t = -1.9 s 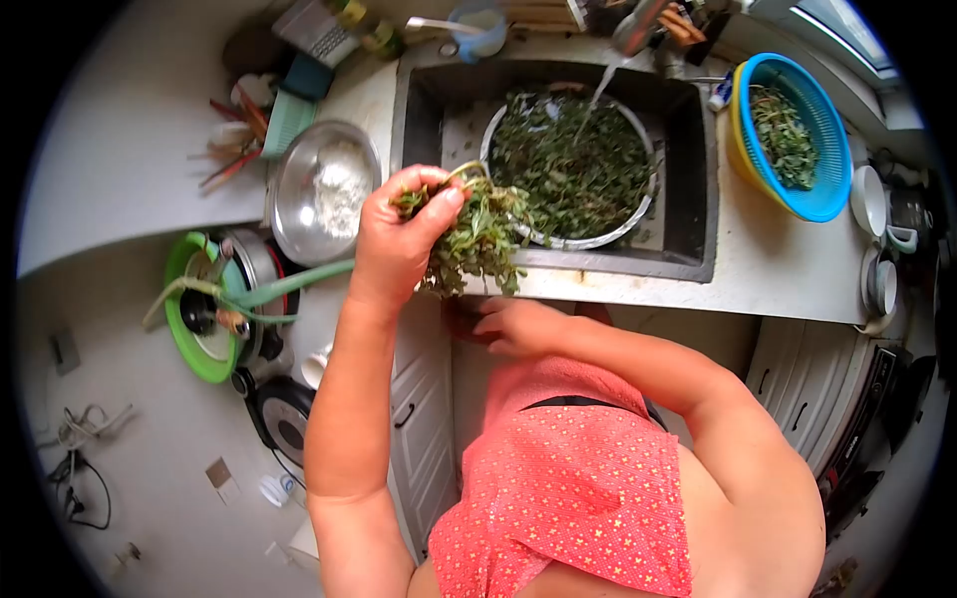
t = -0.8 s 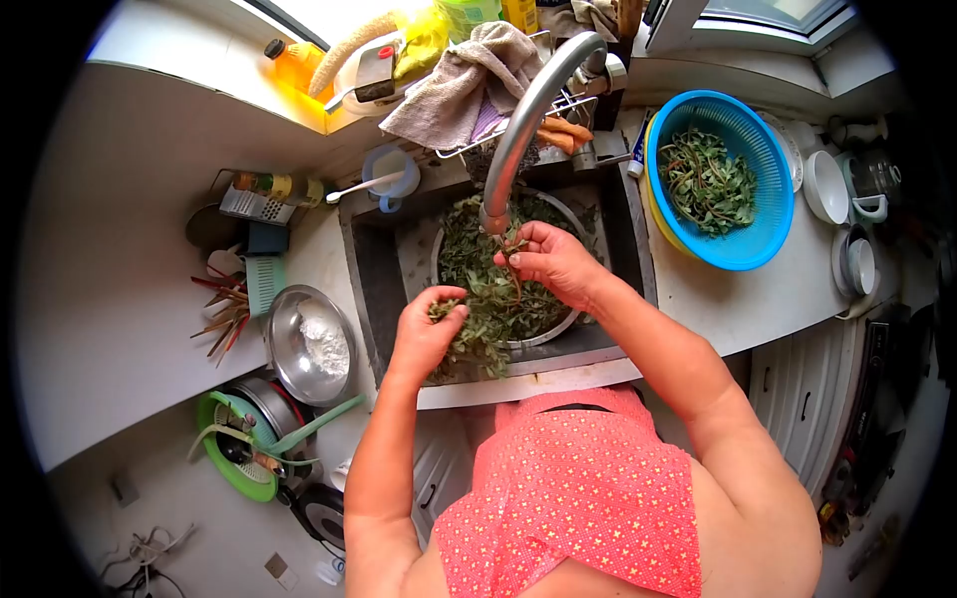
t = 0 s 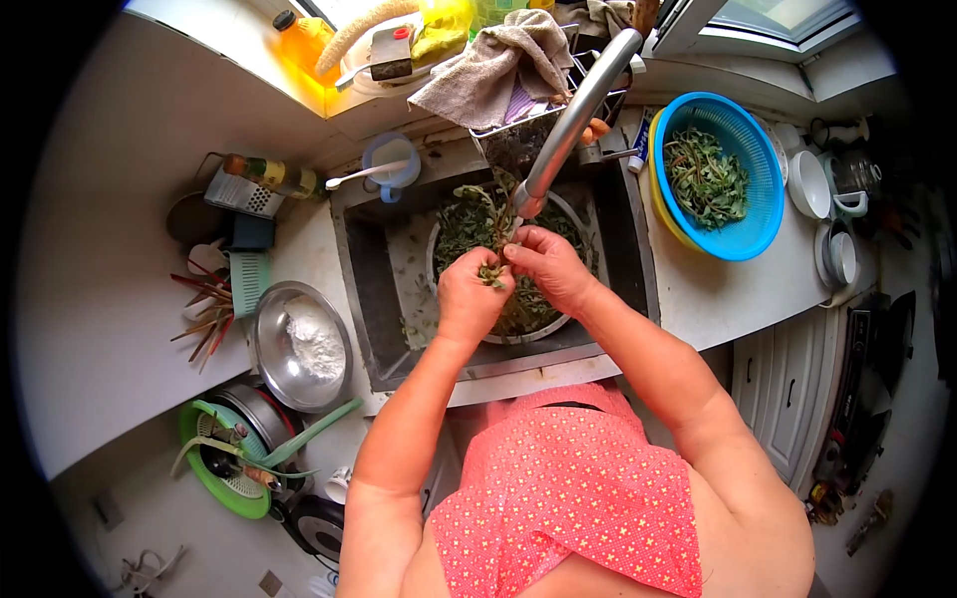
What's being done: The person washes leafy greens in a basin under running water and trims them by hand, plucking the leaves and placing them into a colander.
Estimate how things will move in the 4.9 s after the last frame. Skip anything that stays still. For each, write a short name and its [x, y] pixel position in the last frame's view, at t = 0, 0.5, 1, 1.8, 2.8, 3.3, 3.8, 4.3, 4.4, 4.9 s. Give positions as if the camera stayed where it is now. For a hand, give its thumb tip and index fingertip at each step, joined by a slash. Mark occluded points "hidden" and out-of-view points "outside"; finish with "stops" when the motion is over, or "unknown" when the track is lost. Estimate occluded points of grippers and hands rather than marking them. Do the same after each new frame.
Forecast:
bunch of leafy greens: [498, 262] [516, 258] [521, 283] [529, 282] [527, 270] [521, 270] [511, 263] [501, 255] [499, 255] [499, 268]
left hand: [504, 271]/[495, 268] [514, 259]/[507, 250] [524, 267]/[521, 259] [527, 260]/[517, 264] [537, 265]/[537, 259] [534, 242]/[534, 244] [475, 204]/[485, 210] [462, 196]/[474, 206] [459, 197]/[471, 205] [478, 224]/[476, 225]
right hand: [508, 249]/[504, 246] [544, 243]/[550, 228] [540, 265]/[539, 255] [544, 239]/[535, 235] [538, 243]/[532, 246] [550, 241]/[550, 234] [607, 303]/[604, 274] [584, 251]/[566, 240] [578, 249]/[564, 237] [571, 274]/[567, 251]

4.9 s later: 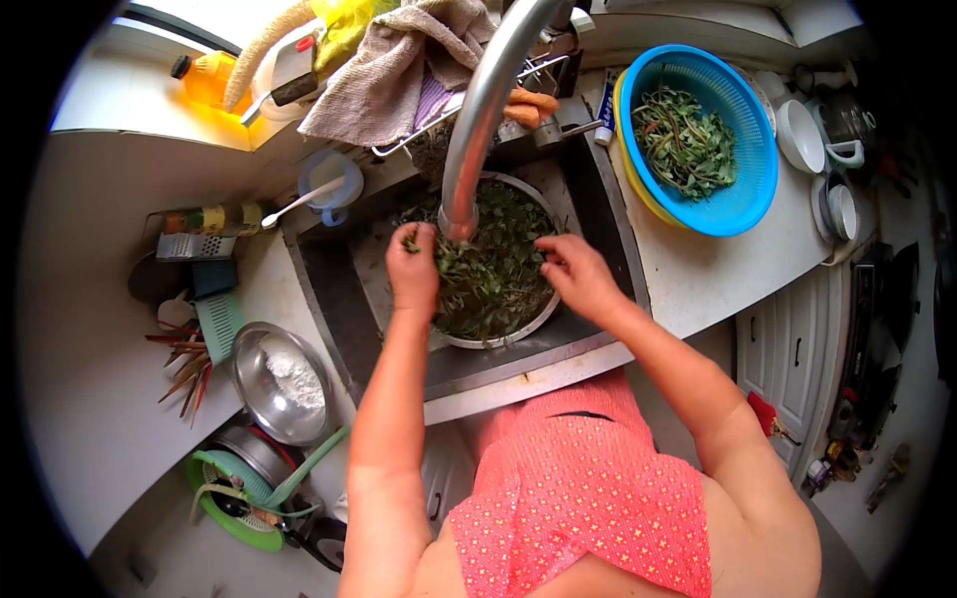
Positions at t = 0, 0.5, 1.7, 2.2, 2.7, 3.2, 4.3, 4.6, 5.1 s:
bunch of leafy greens: [467, 272] [492, 289] [523, 280] [682, 200] [690, 148] stops
left hand: [431, 234]/[430, 234] [470, 258]/[468, 249] [605, 311]/[579, 261] [623, 301]/[597, 242] [511, 310]/[503, 295] [488, 314]/[480, 306] [479, 331]/[475, 322] stops
right hand: [542, 276]/[534, 250] [515, 284]/[494, 255] [554, 341]/[540, 266] [769, 222]/[754, 154] [795, 149]/[792, 131] [725, 188]/[712, 168] [708, 157]/[708, 152] [714, 158]/[714, 157] [620, 310]/[625, 308]

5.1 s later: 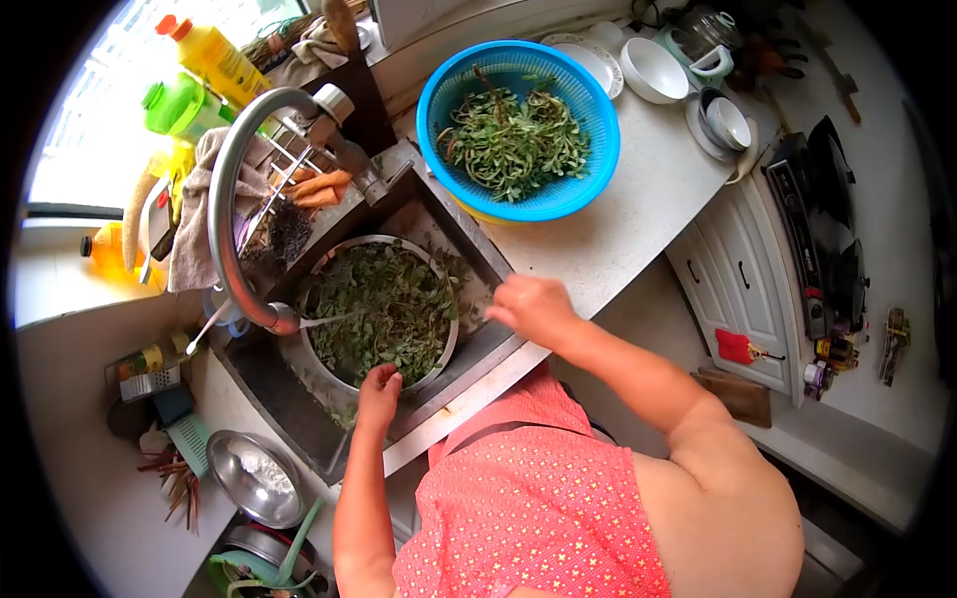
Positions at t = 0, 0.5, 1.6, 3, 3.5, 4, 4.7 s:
round metal basin: [380, 314] [380, 314] [380, 314] [380, 314] [361, 328] stops
left hand: [395, 379]/[393, 371] [400, 373]/[397, 365] [407, 376]/[404, 370] [377, 371]/[366, 364] [358, 350]/[350, 340] [362, 374]/[344, 358] [330, 334]/[310, 327]
right hand: [500, 317]/[505, 314] [542, 174]/[542, 160] [552, 147]/[542, 146] [412, 320]/[388, 288] [381, 336]/[378, 306] [424, 294]/[420, 265] [401, 278]/[396, 268]

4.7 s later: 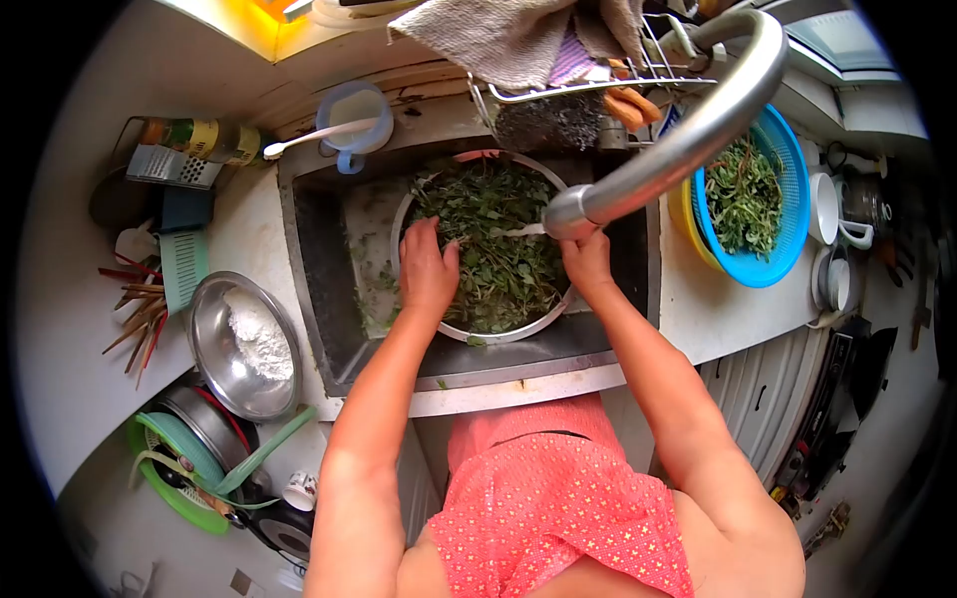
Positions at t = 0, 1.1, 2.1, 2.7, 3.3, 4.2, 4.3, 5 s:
bunch of leafy greens: hidden [509, 268] [511, 257] [491, 259] [547, 285] [535, 287] [527, 282] [499, 282]
left hand: [450, 237]/[430, 214] [528, 369]/[533, 365] [473, 265]/[475, 253] [459, 260]/[464, 249] [507, 309]/[507, 290] [518, 282]/[512, 262] [513, 283]/[505, 263] [474, 295]/[466, 262]
right hand: [555, 229]/[555, 217] [516, 253]/[499, 260] [550, 292]/[547, 261] [516, 306]/[514, 258] [576, 275]/[553, 234] [527, 321]/[535, 251] [523, 334]/[535, 251] [547, 304]/[551, 278]

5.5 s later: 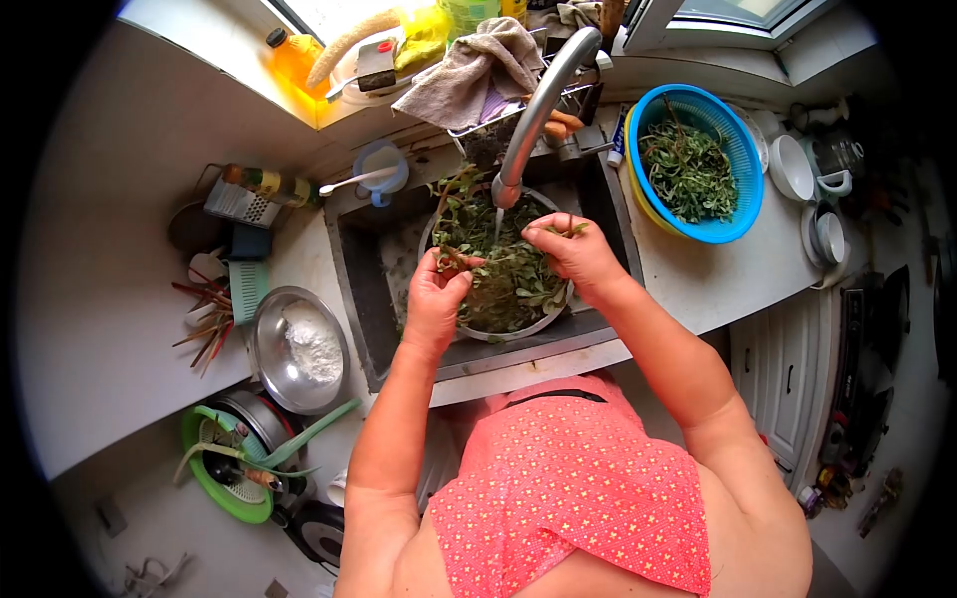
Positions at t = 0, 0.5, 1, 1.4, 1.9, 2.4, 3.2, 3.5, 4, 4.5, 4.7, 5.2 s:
bunch of leafy greens: [490, 262] [481, 261] [494, 286] [496, 292] [500, 292] [516, 269] [519, 291] [513, 275] [517, 284] [512, 281] [507, 275] [509, 255]
left hand: [465, 276]/[458, 256] [457, 264]/[453, 246] [489, 278]/[493, 255] [489, 286]/[492, 273] [486, 270]/[488, 260] [495, 262]/[490, 255] [496, 255]/[495, 253] [496, 254]/[494, 251] [487, 254]/[483, 244] [498, 257]/[497, 245] [468, 241]/[465, 232] [456, 209]/[461, 209]
right hand: [535, 234]/[533, 234] [611, 291]/[615, 284] [517, 263]/[487, 246] [521, 264]/[510, 257] [519, 283]/[518, 278] [530, 270]/[534, 258] [517, 250]/[510, 258] [513, 262]/[517, 252] [524, 264]/[531, 268] [517, 261]/[522, 254] [525, 260]/[529, 253] [550, 208]/[546, 215]

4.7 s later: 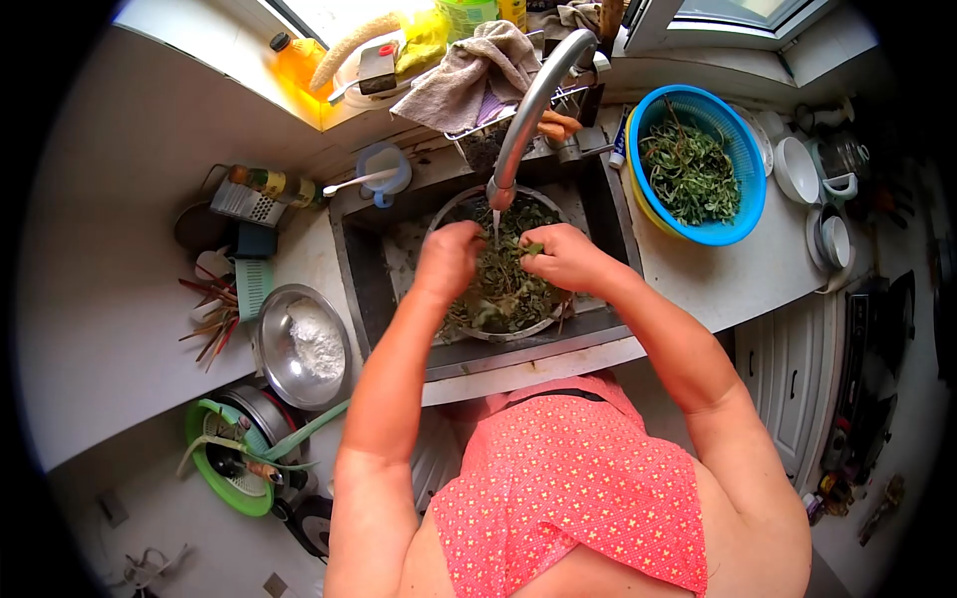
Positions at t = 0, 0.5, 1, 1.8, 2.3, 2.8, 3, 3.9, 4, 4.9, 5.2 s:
bunch of leafy greens: [508, 275] [509, 256] [511, 257] [506, 262] [494, 264] [483, 253] [498, 245] [517, 281] [518, 279] [533, 256] [535, 251]
left hand: [470, 241]/[468, 232] [458, 210]/[463, 210] [498, 209]/[505, 206] [461, 257]/[480, 257] [448, 266]/[464, 266] [429, 276]/[432, 272] [423, 290]/[420, 288] [499, 305]/[493, 300] [512, 311]/[509, 305] [488, 239]/[495, 228] [483, 237]/[492, 236]
right hand: [526, 261]/[530, 254] [551, 210]/[546, 216] [489, 248]/[491, 224] [524, 198]/[517, 206] [515, 203]/[504, 214] [496, 204]/[492, 208] [495, 207]/[500, 206] [491, 276]/[498, 281] [503, 283]/[504, 284] [541, 237]/[535, 237] [541, 236]/[536, 234]

